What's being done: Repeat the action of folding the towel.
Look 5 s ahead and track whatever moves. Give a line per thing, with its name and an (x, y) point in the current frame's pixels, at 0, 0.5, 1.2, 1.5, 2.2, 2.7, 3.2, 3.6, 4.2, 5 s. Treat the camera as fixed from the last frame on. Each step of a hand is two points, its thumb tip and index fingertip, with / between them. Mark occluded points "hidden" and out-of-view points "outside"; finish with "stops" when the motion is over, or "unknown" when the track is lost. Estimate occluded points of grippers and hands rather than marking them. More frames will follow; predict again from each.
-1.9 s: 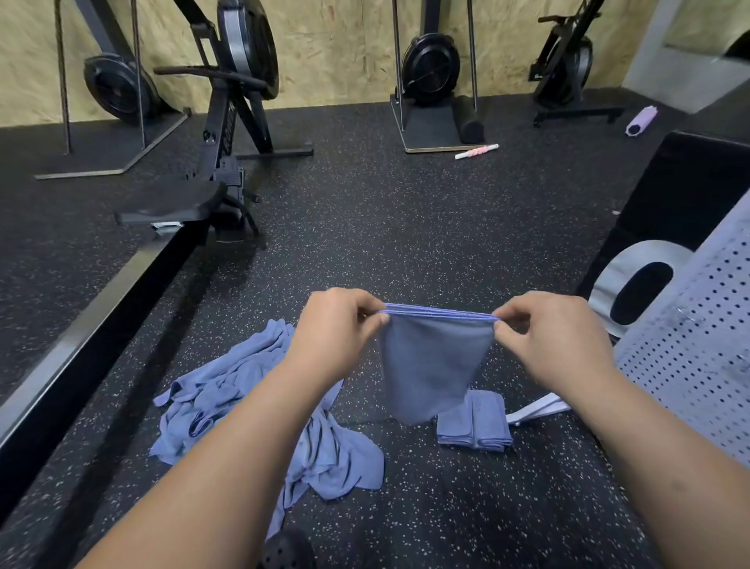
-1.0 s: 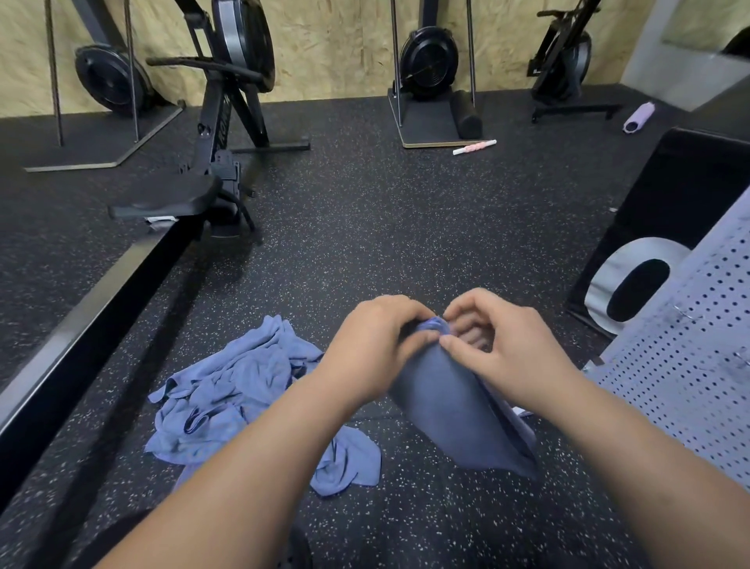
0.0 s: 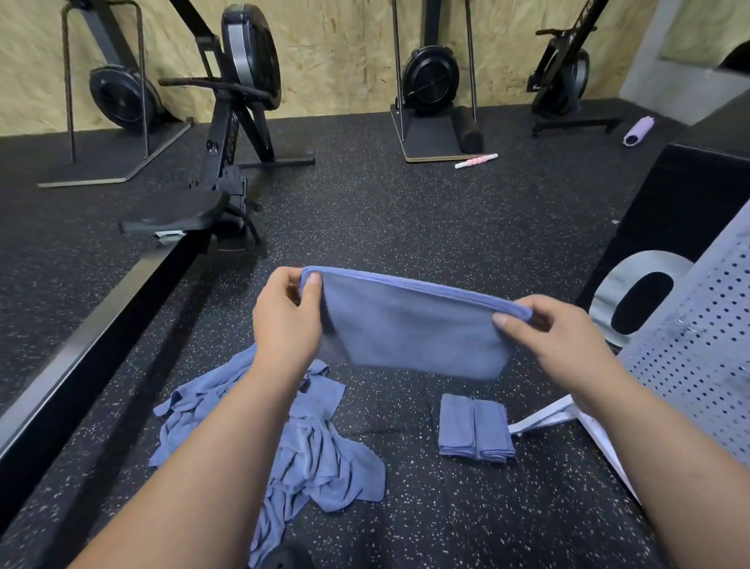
blue towel: (416, 325) (440, 337) (440, 331) (441, 327) (442, 323) (436, 329) (445, 341) (442, 347) (430, 332) (429, 384)
left hand: (312, 274)/(313, 283) (322, 274)/(326, 286) (331, 306)/(326, 272) (360, 324)/(354, 283) (352, 293)/(349, 311) (331, 284)/(318, 320) (361, 322)/(356, 328) (386, 328)/(375, 325) (433, 330)/(401, 328) (413, 368)/(393, 350)
right hand: (496, 320)/(502, 324) (531, 282)/(537, 290) (535, 305)/(531, 282) (522, 322)/(525, 286) (529, 310)/(517, 312) (518, 320)/(507, 312) (521, 324)/(523, 322) (493, 323)/(507, 322) (453, 362)/(428, 349) (442, 386)/(456, 347)

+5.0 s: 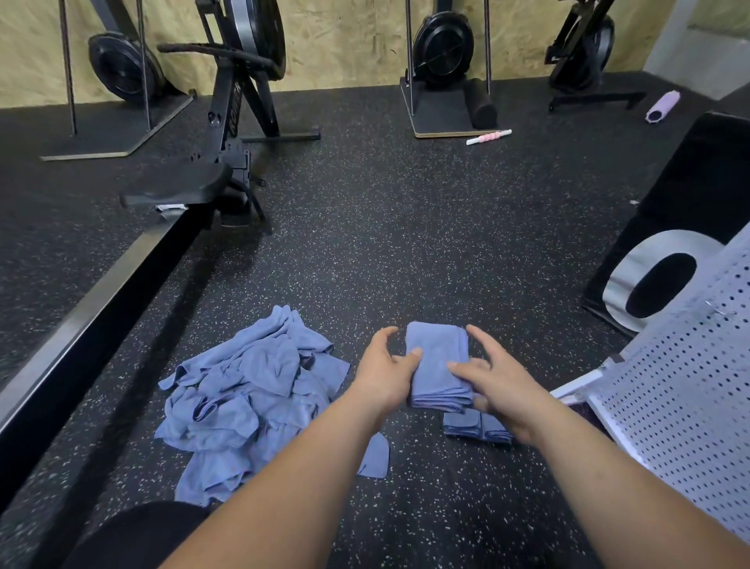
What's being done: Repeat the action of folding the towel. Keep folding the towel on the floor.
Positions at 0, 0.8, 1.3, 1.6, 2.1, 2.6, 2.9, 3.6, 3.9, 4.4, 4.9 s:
blue towel: (437, 364) (424, 389) (428, 380) (428, 380) (425, 399) stops
blue towel with Yoga Fitness logo: (375, 455) (375, 455) (375, 455) (375, 455) (350, 393) (316, 398) (215, 435) outside hidden hidden hidden
left hand: (421, 347)/(401, 329) (420, 409)/(421, 390) (416, 412)/(422, 388) (412, 410)/(426, 384) (366, 443)/(367, 423) (314, 414)/(319, 412) (227, 376)/(228, 375) outside (64, 211)/(51, 240) (342, 350)/(333, 312) (433, 347)/(429, 342)
right hand: (451, 366)/(467, 326) (440, 413)/(432, 392) (436, 409)/(435, 390) (431, 424)/(437, 394) (423, 425)/(428, 404) (394, 409)/(399, 393) (360, 397)/(366, 383) (246, 376)/(246, 334) (150, 333)/(153, 289) (396, 330)/(387, 336) (445, 340)/(451, 352)

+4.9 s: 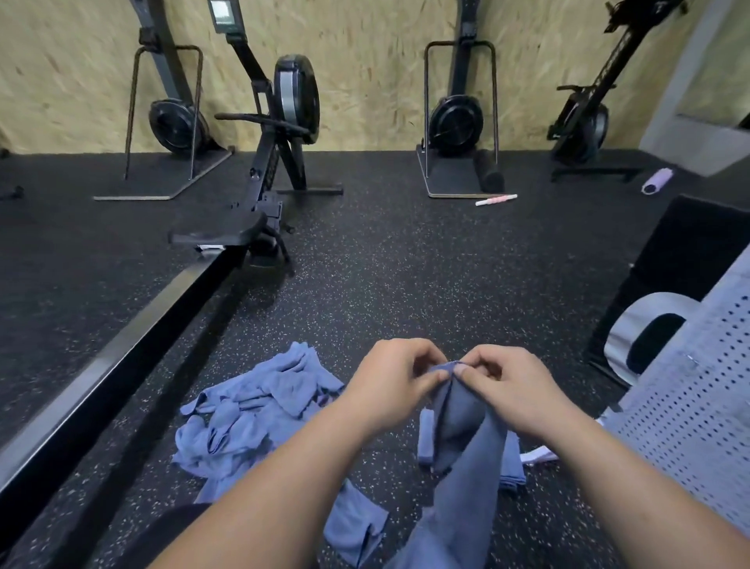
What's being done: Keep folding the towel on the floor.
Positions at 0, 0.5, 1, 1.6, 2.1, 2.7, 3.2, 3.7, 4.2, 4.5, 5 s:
blue towel with Yoga Fitness logo: (465, 469) (461, 445) (453, 414) (459, 404) (434, 396) (458, 413) (428, 371) (432, 355) (465, 399) (438, 396) (435, 399)
left hand: (446, 373)/(443, 369) (446, 351)/(442, 351) (394, 308)/(386, 313) (442, 350)/(447, 343) (394, 317)/(395, 322) (442, 354)/(442, 356) (368, 312)/(372, 319) (344, 310)/(348, 313) (412, 339)/(417, 323) (424, 336)/(427, 319) (440, 341)/(437, 327)
right hand: (456, 369)/(461, 379) (458, 359)/(459, 362) (484, 357)/(489, 365) (448, 351)/(450, 354) (463, 349)/(468, 354) (446, 353)/(449, 355) (488, 342)/(495, 347) (512, 324)/(519, 335) (467, 353)/(455, 333) (455, 342)/(453, 338) (446, 343)/(451, 328)

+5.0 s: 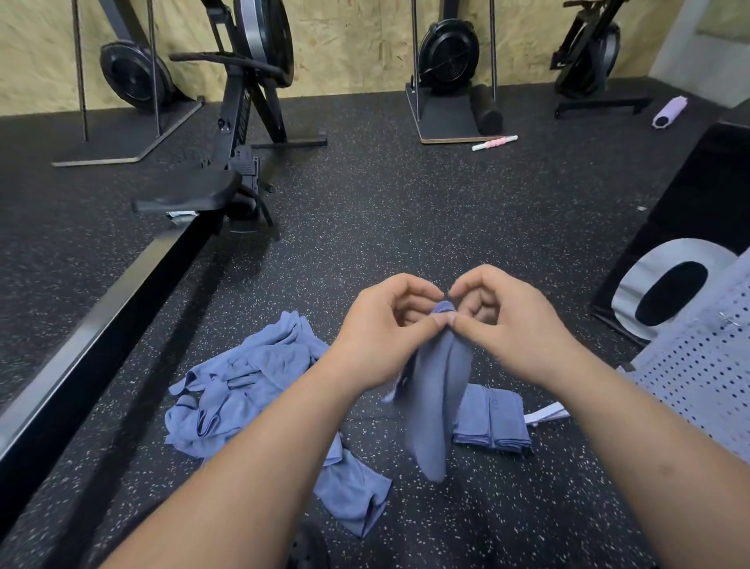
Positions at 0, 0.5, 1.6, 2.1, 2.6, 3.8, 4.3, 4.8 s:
blue towel with Yoga Fitness logo: (436, 387) (436, 402) (420, 334) (441, 318) (433, 324) (435, 352) (428, 370) (436, 357)
left hand: (440, 319)/(436, 302) (435, 325)/(436, 324) (308, 259)/(316, 260) (315, 275)/(321, 273) (290, 272)/(294, 270) (417, 308)/(419, 310) (424, 308)/(422, 307) (428, 316)/(451, 306)
right hand: (447, 320)/(453, 302) (444, 338)/(446, 340) (532, 320)/(537, 315) (567, 271)/(572, 265) (563, 269)/(559, 279) (463, 297)/(459, 299) (439, 304)/(438, 304) (443, 314)/(445, 309)

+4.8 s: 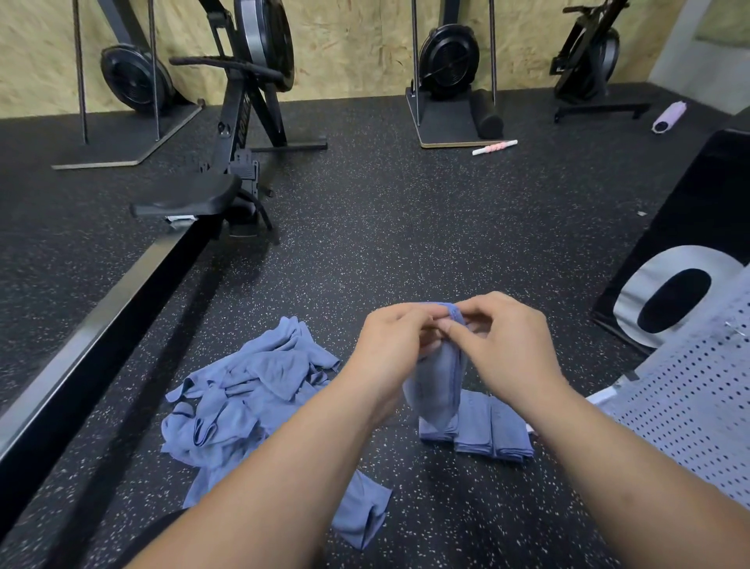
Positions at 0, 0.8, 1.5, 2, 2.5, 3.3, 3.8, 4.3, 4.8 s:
blue towel with Yoga Fitness logo: (438, 370) (434, 350) (435, 360) (479, 398) (446, 354) (441, 320) (448, 330) (457, 337) (461, 321)
left hand: (430, 327)/(454, 317) (401, 297)/(403, 298) (359, 314)/(368, 302) (448, 323)/(452, 314) (417, 291)/(415, 293) (325, 255)/(326, 270) (353, 294)/(345, 286) (336, 289)/(322, 264) (364, 321)/(378, 278)
right hand: (445, 325)/(447, 320) (506, 334)/(513, 337) (495, 319)/(493, 321) (466, 329)/(466, 306) (478, 373)/(484, 359) (542, 285)/(535, 287) (530, 321)/(547, 266) (543, 290)/(545, 274) (548, 317)/(543, 284)

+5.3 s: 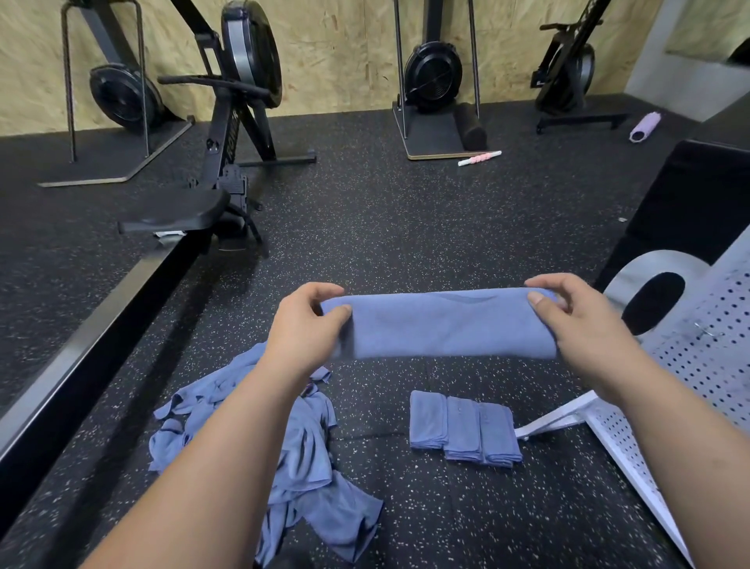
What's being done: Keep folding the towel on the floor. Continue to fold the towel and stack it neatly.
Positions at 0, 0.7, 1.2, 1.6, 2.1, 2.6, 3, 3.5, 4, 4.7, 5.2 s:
blue towel with Yoga Fitness logo: (442, 324) (437, 313) (442, 326) (432, 342) (421, 315) (439, 329) (406, 364) (393, 433) (391, 407) (393, 414) (393, 414)
left hand: (341, 305)/(344, 291) (332, 278)/(329, 282) (341, 310)/(340, 317) (380, 313)/(370, 317) (413, 310)/(387, 314) (414, 318)/(396, 318) (394, 359)/(374, 323) (384, 443)/(385, 421) (381, 427)/(386, 402) (389, 431)/(385, 408) (343, 515)/(341, 512)
right hand: (533, 293)/(526, 283) (531, 288)/(519, 307) (532, 309)/(532, 313) (483, 313)/(492, 312) (449, 339)/(418, 325) (453, 320)/(453, 280) (417, 371)/(413, 329) (398, 441)/(395, 418) (400, 420)/(397, 401) (397, 441)/(401, 412) (386, 462)/(392, 441)

